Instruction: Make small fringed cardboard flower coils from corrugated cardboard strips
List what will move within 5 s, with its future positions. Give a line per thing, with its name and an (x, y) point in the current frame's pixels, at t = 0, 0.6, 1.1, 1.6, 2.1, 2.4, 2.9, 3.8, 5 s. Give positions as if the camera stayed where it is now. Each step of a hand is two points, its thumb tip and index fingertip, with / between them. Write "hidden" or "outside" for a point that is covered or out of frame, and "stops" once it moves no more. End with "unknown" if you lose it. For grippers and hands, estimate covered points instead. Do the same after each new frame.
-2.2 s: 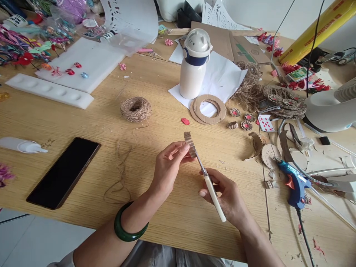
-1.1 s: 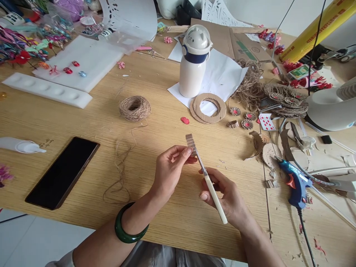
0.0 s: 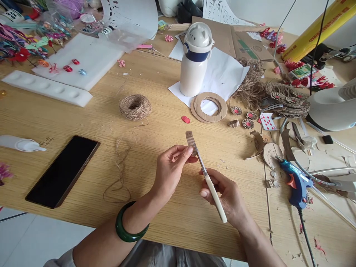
corrugated cardboard strip: (191, 144) (191, 145) (190, 143) (190, 144) (188, 144) (189, 143) (190, 145) (189, 147) (193, 154)

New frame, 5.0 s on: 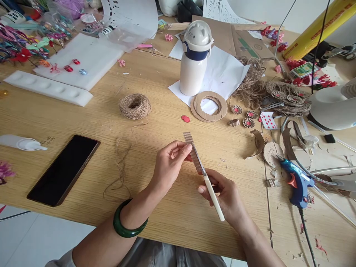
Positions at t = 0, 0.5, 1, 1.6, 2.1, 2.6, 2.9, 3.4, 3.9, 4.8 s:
white-handled scissors: (208, 182) (209, 183) (209, 183) (208, 184) (209, 184) (208, 183) (209, 183) (215, 175) (188, 187) (269, 197)
corrugated cardboard strip: (193, 153) (195, 154) (196, 155) (193, 156) (197, 159) (196, 160) (198, 162) (181, 160) (170, 155) (182, 154)
left hand: (193, 145)/(192, 151) (195, 146)/(194, 153) (193, 146)/(193, 152) (190, 143)/(190, 148) (195, 147)/(194, 153) (193, 146)/(193, 152) (196, 148)/(195, 155) (180, 137)/(179, 142) (173, 136)/(175, 140) (182, 141)/(182, 146)
right hand: (194, 188)/(197, 178) (196, 185)/(198, 179) (194, 191)/(198, 180) (193, 189)/(197, 181) (194, 188)/(198, 181) (193, 188)/(196, 179) (195, 185)/(197, 180) (211, 178)/(211, 169) (192, 178)/(194, 184) (275, 212)/(271, 201)

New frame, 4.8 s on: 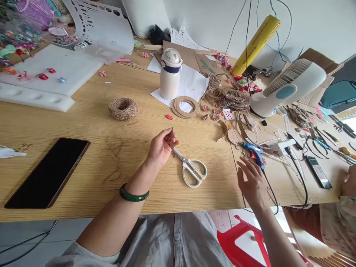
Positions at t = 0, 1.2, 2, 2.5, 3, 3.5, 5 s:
corrugated cardboard strip: (171, 138) (191, 145) (189, 141) (192, 143) (191, 141) (193, 142) (195, 139)
left hand: (170, 129)/(171, 131) (184, 133)/(184, 138) (189, 137)/(188, 141) (189, 141)/(190, 142) (189, 140)/(190, 143) (191, 143)/(192, 144) (189, 139)/(190, 143)
right hand: (239, 169)/(235, 162) (205, 150)/(202, 146) (189, 140)/(189, 145) (187, 141)/(189, 145) (190, 138)/(191, 142) stops

